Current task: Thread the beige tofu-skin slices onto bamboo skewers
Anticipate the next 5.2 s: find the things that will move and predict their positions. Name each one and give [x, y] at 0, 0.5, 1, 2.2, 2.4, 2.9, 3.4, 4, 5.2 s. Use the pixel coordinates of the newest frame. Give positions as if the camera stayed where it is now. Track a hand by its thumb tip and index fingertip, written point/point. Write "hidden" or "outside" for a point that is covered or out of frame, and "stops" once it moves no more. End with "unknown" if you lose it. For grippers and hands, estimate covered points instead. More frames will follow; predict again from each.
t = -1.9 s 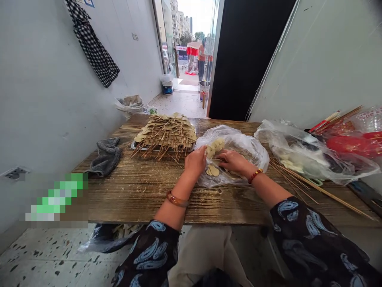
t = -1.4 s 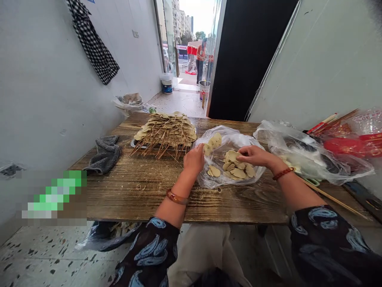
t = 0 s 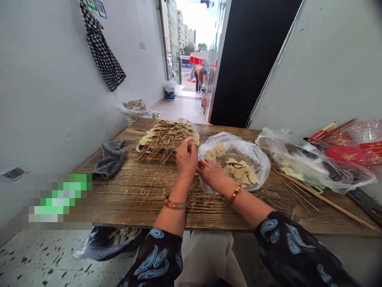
thin bamboo skewer: hidden hidden [295, 184] [281, 206] [279, 215] [279, 215] [262, 167] [263, 176] [249, 174]
beige tofu-skin slice: hidden hidden hidden hidden hidden hidden [239, 159] [234, 159] [230, 153]
left hand: [193, 145]/[193, 139] [199, 145]/[199, 140] [204, 146]/[203, 141] [257, 183]/[253, 182] [260, 180]/[254, 180] [270, 181]/[262, 184] [239, 162]/[241, 159] [236, 155]/[231, 157] [232, 154]/[228, 152]
right hand: [199, 172]/[197, 174] [230, 172]/[227, 168] [296, 186]/[292, 184] [294, 212]/[283, 205] [280, 220]/[270, 215] [265, 191]/[260, 196] [259, 152]/[252, 152] [253, 162]/[243, 159] [244, 172]/[234, 165]

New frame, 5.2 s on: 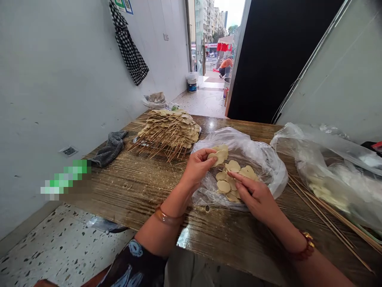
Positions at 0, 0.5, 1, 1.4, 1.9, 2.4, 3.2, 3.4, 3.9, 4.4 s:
thin bamboo skewer: [242, 189] [244, 189] [244, 190] [244, 190] [243, 189] [244, 189] [245, 190] [246, 192] [250, 195] [250, 199]
beige tofu-skin slice: [219, 157] [221, 158] [222, 160] [220, 160] [222, 161] [220, 162] [224, 161] [223, 161] [233, 166] [225, 162]
left hand: [220, 158]/[218, 155] [223, 162]/[222, 160] [225, 163]/[224, 160] [222, 160]/[221, 158] [221, 160]/[221, 160] [222, 159]/[220, 159] [225, 163]/[222, 159] [224, 163]/[220, 162] [231, 164]/[231, 163] [226, 159]/[223, 165]
right hand: [236, 185]/[226, 173] [236, 184]/[226, 173] [236, 183]/[227, 173] [236, 184]/[227, 175] [236, 185]/[227, 176] [236, 184]/[227, 175] [236, 181]/[228, 175] [236, 181]/[229, 177] [238, 178]/[234, 179] [235, 180]/[229, 179]

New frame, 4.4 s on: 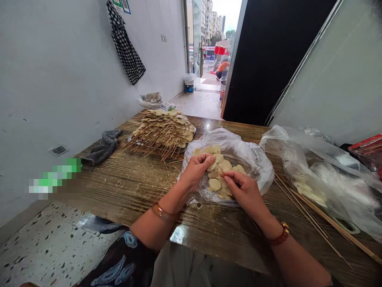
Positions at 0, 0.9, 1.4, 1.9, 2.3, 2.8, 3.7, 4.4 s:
thin bamboo skewer: [238, 195] [258, 174] [258, 177] [257, 180] [251, 183] [238, 188] stops
beige tofu-skin slice: [216, 161] [251, 150] [251, 150] [249, 153] [241, 157] [221, 171] stops
beige tofu-skin slice: hidden hidden hidden [234, 160] [224, 157] [210, 151] [209, 151] [213, 152]
left hand: [217, 157]/[214, 164] [222, 163]/[222, 163] [228, 164]/[230, 165] [227, 161]/[224, 160] [223, 157]/[219, 153] [208, 149]/[205, 147] [207, 148]/[204, 147] [214, 153]/[212, 152]
right hand: [225, 178]/[220, 177] [255, 160]/[248, 158] [255, 159]/[247, 157] [255, 161]/[246, 159] [244, 166]/[237, 165] [228, 181]/[224, 180] [227, 182]/[222, 182] [229, 180]/[224, 178]

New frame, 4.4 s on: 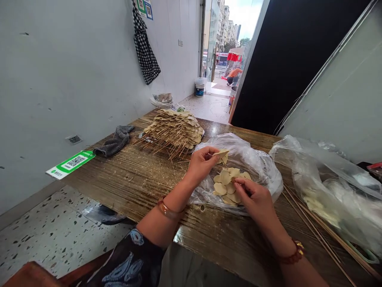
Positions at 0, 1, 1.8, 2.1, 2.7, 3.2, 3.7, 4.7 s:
beige tofu-skin slice: [222, 155] [221, 156] [223, 157] [223, 157] [228, 161] [225, 161] [223, 160] [228, 161]
left hand: [223, 157]/[221, 155] [221, 155]/[216, 155] [222, 157]/[218, 157] [220, 157]/[218, 157] [228, 163]/[222, 164] [229, 163]/[229, 162] [228, 161]/[224, 161] [231, 164]/[234, 164]
right hand: [236, 185]/[230, 183] [235, 187]/[231, 184] [235, 186]/[230, 183] [235, 184]/[230, 184] [236, 183]/[231, 183] [234, 184]/[229, 185] [231, 184]/[231, 177] [235, 182]/[234, 173]

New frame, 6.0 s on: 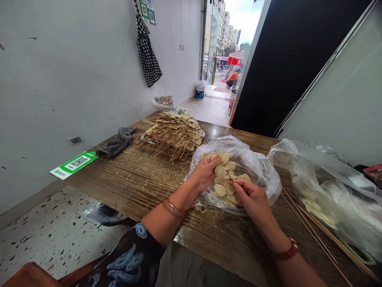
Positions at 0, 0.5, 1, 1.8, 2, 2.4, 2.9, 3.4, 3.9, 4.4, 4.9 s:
thin bamboo skewer: [239, 196] [239, 195] [242, 194] [259, 182] [258, 182] [257, 182] [257, 183] [255, 182] [242, 190] [239, 191] [238, 190]
beige tofu-skin slice: [225, 169] [228, 172] [232, 174] [256, 163] [255, 164] [253, 163] [252, 164] [251, 165] [233, 177] [230, 179] [230, 180]
beige tofu-skin slice: [221, 158] [225, 160] [228, 164] [254, 151] [253, 152] [251, 152] [250, 153] [248, 154] [228, 165] [225, 169] [225, 170]
beige tofu-skin slice: hidden hidden hidden [247, 182] [247, 181] [245, 179] [237, 174] [224, 164] [212, 155] [208, 151] [210, 150]
left hand: [226, 158]/[228, 158] [228, 161]/[231, 164] [232, 164]/[234, 168] [241, 190]/[248, 184] [242, 195]/[248, 189] [240, 182]/[242, 184] [239, 175]/[236, 177] [229, 163]/[225, 160] [214, 152]/[212, 153] [211, 153]/[210, 149] [211, 151]/[209, 149]
right hand: [233, 183]/[228, 185] [233, 183]/[229, 185] [234, 181]/[232, 187] [258, 171]/[251, 171] [256, 171]/[250, 172] [255, 171]/[248, 173] [254, 172]/[248, 173] [252, 174]/[247, 174] [238, 185]/[235, 186] [236, 188]/[233, 190] [236, 188]/[232, 189]

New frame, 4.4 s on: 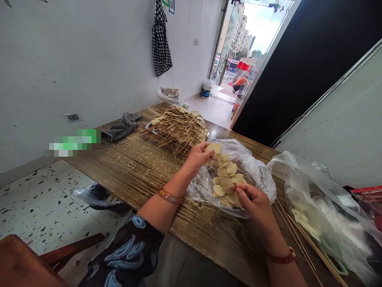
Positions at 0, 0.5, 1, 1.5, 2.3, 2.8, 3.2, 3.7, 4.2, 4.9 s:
beige tofu-skin slice: [214, 150] [216, 149] [217, 150] [218, 150] [218, 151] [218, 152] [218, 153] [220, 153] [221, 154] [225, 157]
left hand: [216, 152]/[216, 148] [217, 151]/[215, 148] [216, 151]/[215, 150] [218, 153]/[218, 152] [218, 154]/[216, 151] [216, 152]/[212, 151] [217, 154]/[214, 153] [219, 154]/[217, 154] [219, 155]/[217, 156] [225, 155]/[225, 156]

